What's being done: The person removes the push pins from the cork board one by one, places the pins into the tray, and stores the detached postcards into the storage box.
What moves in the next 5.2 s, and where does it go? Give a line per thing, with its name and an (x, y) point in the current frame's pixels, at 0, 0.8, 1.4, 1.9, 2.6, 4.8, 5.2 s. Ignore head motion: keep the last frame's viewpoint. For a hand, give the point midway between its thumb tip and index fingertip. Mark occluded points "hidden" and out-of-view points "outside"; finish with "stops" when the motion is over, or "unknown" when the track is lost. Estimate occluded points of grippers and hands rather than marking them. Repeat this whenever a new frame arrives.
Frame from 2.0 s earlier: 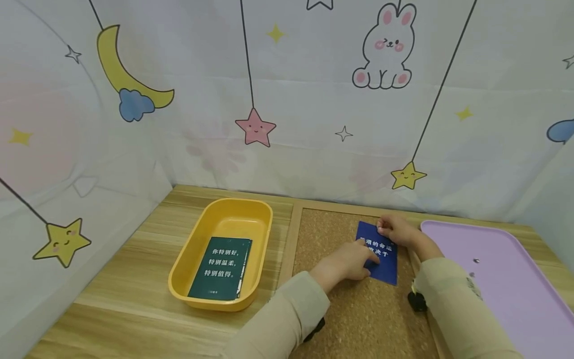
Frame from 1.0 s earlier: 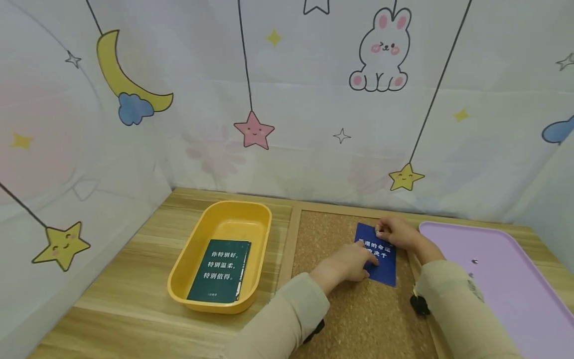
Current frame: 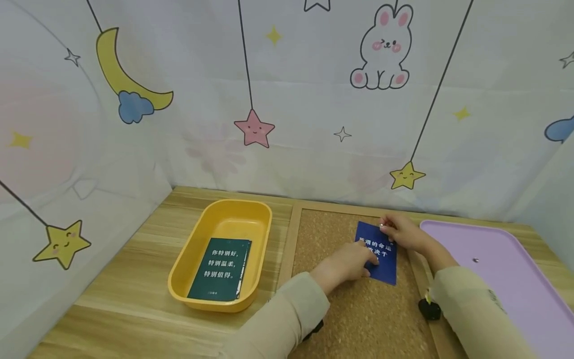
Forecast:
small silver push pin: (382, 226) (386, 229) (405, 235) (415, 238) (437, 243) (458, 272) (458, 272)
left hand: (367, 269) (367, 268) (368, 268) (368, 268) (369, 268) (365, 270) (355, 272)
right hand: (373, 227) (379, 231) (397, 237) (407, 240) (431, 246) (463, 273) (458, 270)

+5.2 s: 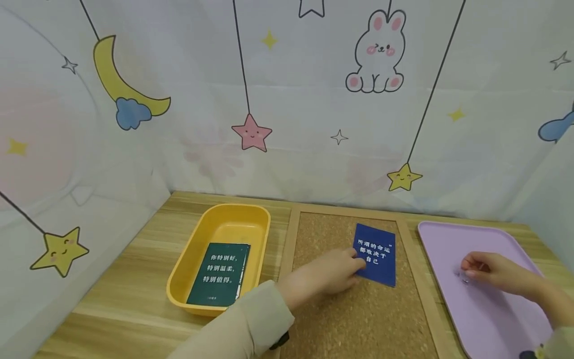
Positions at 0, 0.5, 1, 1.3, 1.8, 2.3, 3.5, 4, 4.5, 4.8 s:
left hand: (354, 274) (335, 274) (310, 273) (295, 268) (255, 264) (209, 263) (183, 246) (183, 250) stops
right hand: (457, 270) (442, 263) (430, 261) (419, 262) (402, 262) (387, 263) (384, 253) stops

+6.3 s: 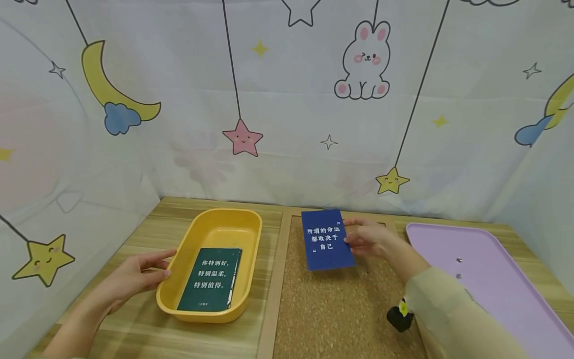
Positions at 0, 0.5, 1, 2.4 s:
blue postcard with white text: (327, 239) (314, 236) (304, 234) hidden
right hand: (337, 231) (324, 228) (315, 225) unknown

